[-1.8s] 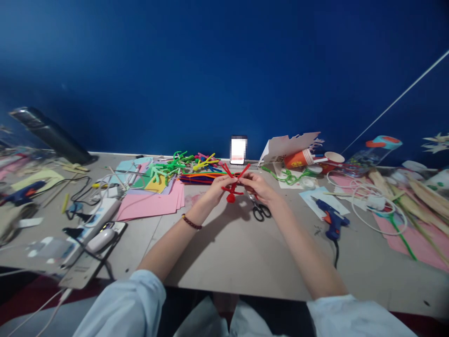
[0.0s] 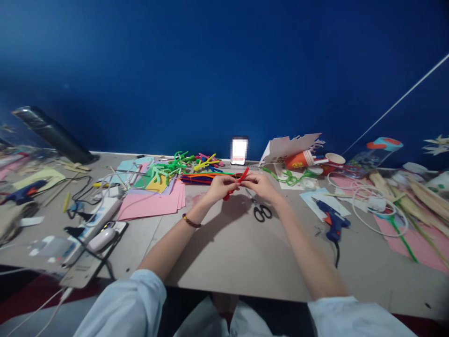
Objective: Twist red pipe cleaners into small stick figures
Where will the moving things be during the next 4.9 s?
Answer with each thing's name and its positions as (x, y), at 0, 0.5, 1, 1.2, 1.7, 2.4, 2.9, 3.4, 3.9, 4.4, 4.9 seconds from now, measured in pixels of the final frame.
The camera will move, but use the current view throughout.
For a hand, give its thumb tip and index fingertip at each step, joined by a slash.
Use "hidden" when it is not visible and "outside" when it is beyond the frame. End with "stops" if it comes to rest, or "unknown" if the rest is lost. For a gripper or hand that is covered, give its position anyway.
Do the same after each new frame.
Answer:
red pipe cleaner stick figure: (235, 185) (236, 196) (237, 196) (237, 186) (241, 183) (236, 179) (233, 185) (236, 180) (237, 179) (236, 181) (234, 194)
left hand: (241, 184)/(239, 185) (244, 191)/(243, 191) (243, 189)/(245, 191) (231, 174)/(239, 181) (238, 189)/(242, 180) (238, 180)/(236, 186) (240, 179)/(239, 184) (225, 167)/(228, 169) (236, 181)/(235, 180) (240, 180)/(238, 183) (240, 188)/(239, 190)

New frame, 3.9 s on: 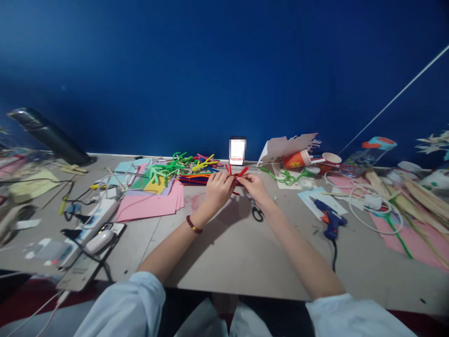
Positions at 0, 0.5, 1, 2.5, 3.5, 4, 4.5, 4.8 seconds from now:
red pipe cleaner stick figure: (235, 179) (235, 181) (232, 194) (239, 180) (232, 186) (234, 177) (236, 177) (233, 188)
left hand: (235, 182)/(234, 180) (238, 180)/(236, 183) (239, 188)/(237, 190) (234, 184)/(236, 181) (235, 181)/(236, 185) (230, 176)/(228, 167) (233, 179)/(233, 181) (239, 180)/(237, 186)

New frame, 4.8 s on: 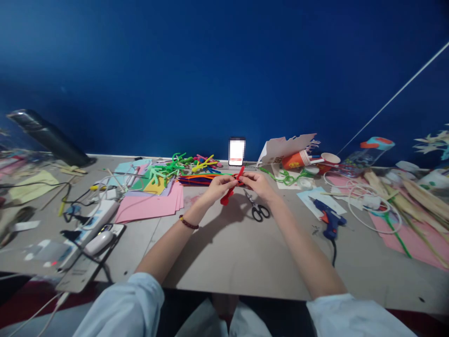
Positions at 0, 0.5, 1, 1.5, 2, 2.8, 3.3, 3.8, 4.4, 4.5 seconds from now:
red pipe cleaner stick figure: (232, 188) (231, 192) (237, 178) (236, 180) (237, 195) (237, 179) (229, 184) (233, 192) (235, 182) (234, 180)
left hand: (239, 181)/(237, 186) (239, 183)/(239, 186) (235, 179)/(235, 175) (232, 181)/(234, 185) (241, 189)/(239, 193) (233, 185)/(235, 181) (237, 179)/(235, 185) (236, 183)/(236, 189) (236, 181)/(233, 169) (234, 180)/(234, 178)

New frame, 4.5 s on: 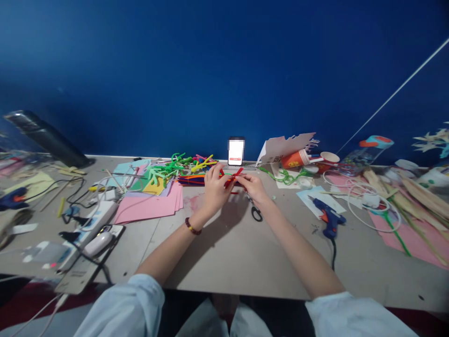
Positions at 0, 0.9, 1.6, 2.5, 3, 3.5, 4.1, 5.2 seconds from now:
red pipe cleaner stick figure: (233, 180) (227, 192) (233, 183) (234, 199) (234, 183) (234, 190) stops
left hand: (234, 180)/(234, 178) (237, 182)/(237, 188) (237, 182)/(236, 184) (238, 190)/(239, 193) (239, 182)/(237, 182) (239, 186)/(238, 190) (237, 182)/(243, 188) (236, 181)/(236, 186)
right hand: (236, 176)/(236, 179) (238, 180)/(240, 188) (237, 176)/(238, 179) (239, 184)/(239, 187) (238, 177)/(237, 177) (239, 180)/(239, 182) (241, 179)/(240, 182) (239, 176)/(238, 179)

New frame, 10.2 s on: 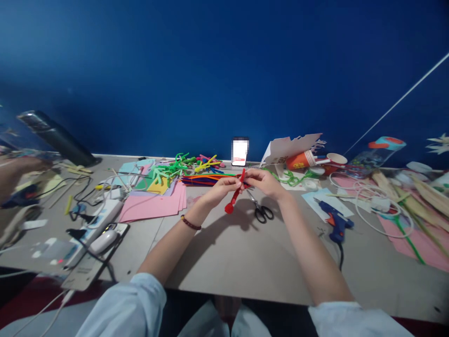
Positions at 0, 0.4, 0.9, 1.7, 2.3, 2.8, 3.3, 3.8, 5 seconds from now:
red pipe cleaner stick figure: (236, 194) (237, 184) (236, 196) (235, 184) (238, 184) (235, 191) (239, 178) (237, 188) (238, 180)
left hand: (242, 184)/(241, 191) (245, 182)/(242, 181) (243, 187)/(242, 190) (236, 173)/(238, 177) (241, 178)/(240, 183) (242, 182)/(239, 189) (243, 184)/(241, 174) (239, 178)/(239, 184) (237, 177)/(234, 173)
right hand: (244, 180)/(241, 180) (245, 178)/(242, 177) (245, 182)/(244, 184) (243, 174)/(241, 175) (242, 174)/(242, 177) (241, 176)/(238, 181) (244, 169)/(243, 171) (242, 173)/(240, 176) (242, 170)/(241, 171)

